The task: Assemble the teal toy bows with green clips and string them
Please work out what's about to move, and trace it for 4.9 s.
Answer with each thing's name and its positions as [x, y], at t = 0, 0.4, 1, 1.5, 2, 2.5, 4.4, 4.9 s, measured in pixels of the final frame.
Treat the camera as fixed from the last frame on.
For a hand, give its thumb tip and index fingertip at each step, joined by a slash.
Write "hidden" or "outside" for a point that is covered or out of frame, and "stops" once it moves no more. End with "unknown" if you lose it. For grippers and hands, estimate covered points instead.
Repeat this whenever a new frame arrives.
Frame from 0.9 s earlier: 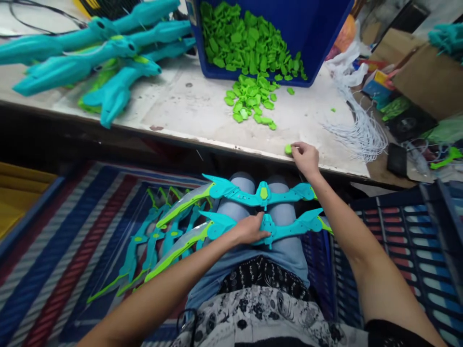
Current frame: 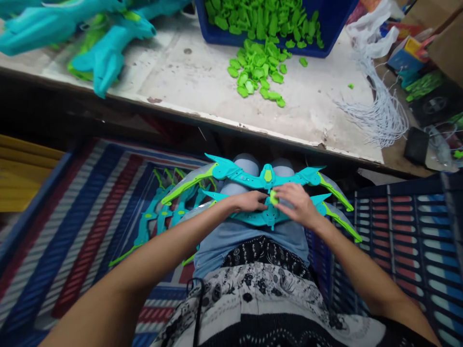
teal toy bow with green tips: [268, 177] [268, 177] [268, 177] [262, 179] [263, 180] [258, 180] stops
teal toy bow with green tips: [271, 212] [270, 214] [256, 218] [256, 224] stops
small green clip: [273, 197] [271, 213] [261, 219] [252, 219] stops
white string: hidden hidden hidden hidden [352, 170] [349, 189] [236, 236] [247, 244]
white string: hidden hidden hidden hidden [386, 168] [394, 188] [375, 191] [383, 182]
left hand: [270, 211]/[270, 209] [276, 209]/[269, 208] [267, 211]/[262, 209] [263, 188]/[263, 171] [275, 187]/[271, 177] [329, 254]/[325, 253] [243, 224]/[243, 223] [325, 204]/[325, 208]
right hand: [276, 198]/[274, 194] [272, 219]/[268, 215] [289, 193]/[285, 186] [367, 134]/[362, 131] [374, 175]/[373, 174] [365, 253]/[361, 252] [360, 244]/[357, 246] [360, 209]/[356, 210]

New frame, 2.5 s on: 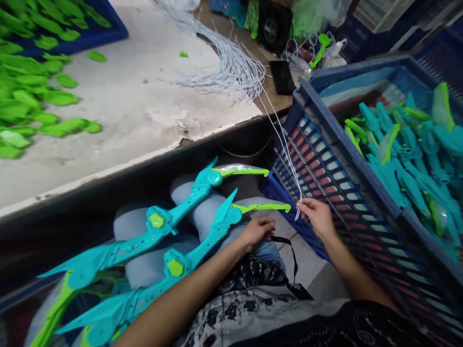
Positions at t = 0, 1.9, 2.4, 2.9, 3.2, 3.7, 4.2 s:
white string: [281, 145] [218, 265] [233, 259] stops
white string: [281, 130] [273, 142] [270, 131] [270, 131] [270, 132] [269, 138] [161, 239]
left hand: [278, 224]/[276, 225] [147, 298]/[155, 291] [244, 188]/[248, 190] [261, 183]/[266, 181] [266, 181]/[267, 184] [250, 185]/[249, 188] outside
right hand: [296, 203]/[297, 202] [290, 197]/[293, 198] [271, 169]/[273, 170] [272, 171]/[272, 171] [273, 171]/[271, 174] [265, 179]/[269, 165] [262, 179]/[263, 167]

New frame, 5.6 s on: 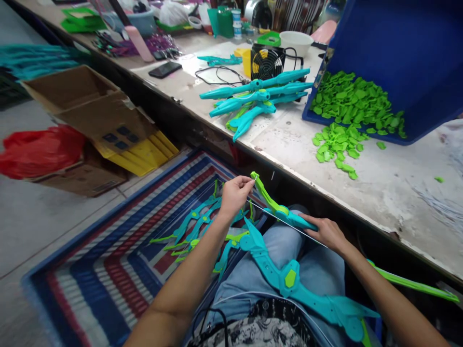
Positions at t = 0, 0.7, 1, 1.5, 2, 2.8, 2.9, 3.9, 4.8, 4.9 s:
teal toy bow with green tips: [313, 227] [310, 228] [312, 234] [317, 239] [322, 237] [324, 241] [324, 242] [329, 264] [323, 242] [323, 242]
white string: [257, 293] [257, 293] [257, 293] [257, 293] [257, 293] [257, 293] [257, 293] [257, 293] [291, 313] [299, 317]
white string: [307, 234] [305, 234] [299, 234] [303, 229] [332, 237] [340, 245] [341, 246] [339, 284] [338, 235] [338, 235]
left hand: [254, 180]/[253, 184] [260, 179]/[253, 178] [256, 182]/[251, 181] [257, 188]/[262, 189] [251, 172]/[251, 173] [253, 179]/[254, 177] [257, 181]/[257, 179] [225, 287]/[225, 279] [226, 300]/[221, 310] [223, 286]/[215, 299]
right hand: [308, 229]/[298, 214] [295, 206]/[290, 197] [255, 180]/[255, 181] [288, 136]/[287, 141] [256, 180]/[256, 182] [255, 176]/[249, 177] [256, 177]/[252, 180] [273, 206]/[274, 196] [236, 238]/[228, 227] [236, 241]/[229, 226]

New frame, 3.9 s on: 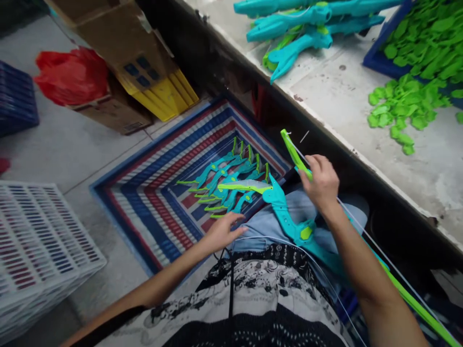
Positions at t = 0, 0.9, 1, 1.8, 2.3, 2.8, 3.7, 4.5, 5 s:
teal toy bow with green tips: [351, 229] [346, 211] stops
teal toy bow with green tips: [306, 232] [298, 237] [306, 237] [316, 240] [319, 242] [319, 243] [313, 243] [309, 226] [311, 229]
white string: [297, 247] [297, 278] [297, 284] [309, 277] [291, 251] [294, 250] [279, 235] [293, 248] [298, 251]
white string: [376, 246] [390, 205] stops
left hand: [246, 226]/[245, 220] [248, 235]/[243, 241] [253, 223]/[244, 231] [281, 206]/[277, 212] [247, 162]/[246, 164] [248, 159]/[247, 163] [251, 158]/[250, 160] [252, 151]/[253, 153] [260, 150]/[256, 152]
right hand: [304, 166]/[307, 156] [257, 191]/[250, 180] [258, 193]/[252, 178] [267, 191]/[262, 175] [268, 190]/[263, 174] [267, 191]/[263, 175] [260, 148]/[260, 153] [258, 157]/[256, 161] [260, 149]/[252, 145]

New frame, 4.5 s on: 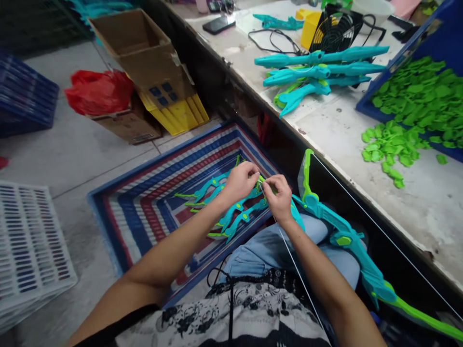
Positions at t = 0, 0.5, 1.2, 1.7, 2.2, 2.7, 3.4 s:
teal toy bow with green tips: [345, 238] [345, 238] [345, 238] [345, 238] [345, 238] [350, 240] [333, 247]
teal toy bow with green tips: [311, 253] [313, 256] [314, 262] [313, 267] [310, 268] [316, 273] [318, 250]
white string: [298, 275] [302, 276] [303, 269] [297, 274] [292, 270] [296, 286] [340, 225]
white string: [383, 232] [383, 232] [383, 232] [383, 232] [383, 232] [393, 240] [370, 236]
left hand: [260, 176]/[261, 177] [269, 176]/[265, 177] [271, 179]/[270, 177] [271, 183]/[269, 186] [263, 186]/[264, 187] [311, 266]/[322, 265] [318, 254]/[331, 241]
right hand: [265, 181]/[263, 185] [268, 175]/[261, 171] [270, 177]/[264, 181] [272, 183]/[267, 186] [277, 186]/[274, 189] [337, 234]/[349, 221] [335, 243]/[329, 227]

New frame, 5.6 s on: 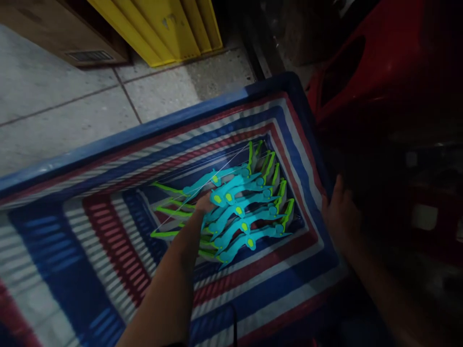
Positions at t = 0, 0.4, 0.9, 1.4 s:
teal toy bow with green tips: [223, 191] [215, 180] [219, 178] [219, 178]
teal toy bow with green tips: [215, 199] [217, 196] [228, 197] [228, 196]
small green clip: [215, 199] [217, 196] [228, 197] [228, 196]

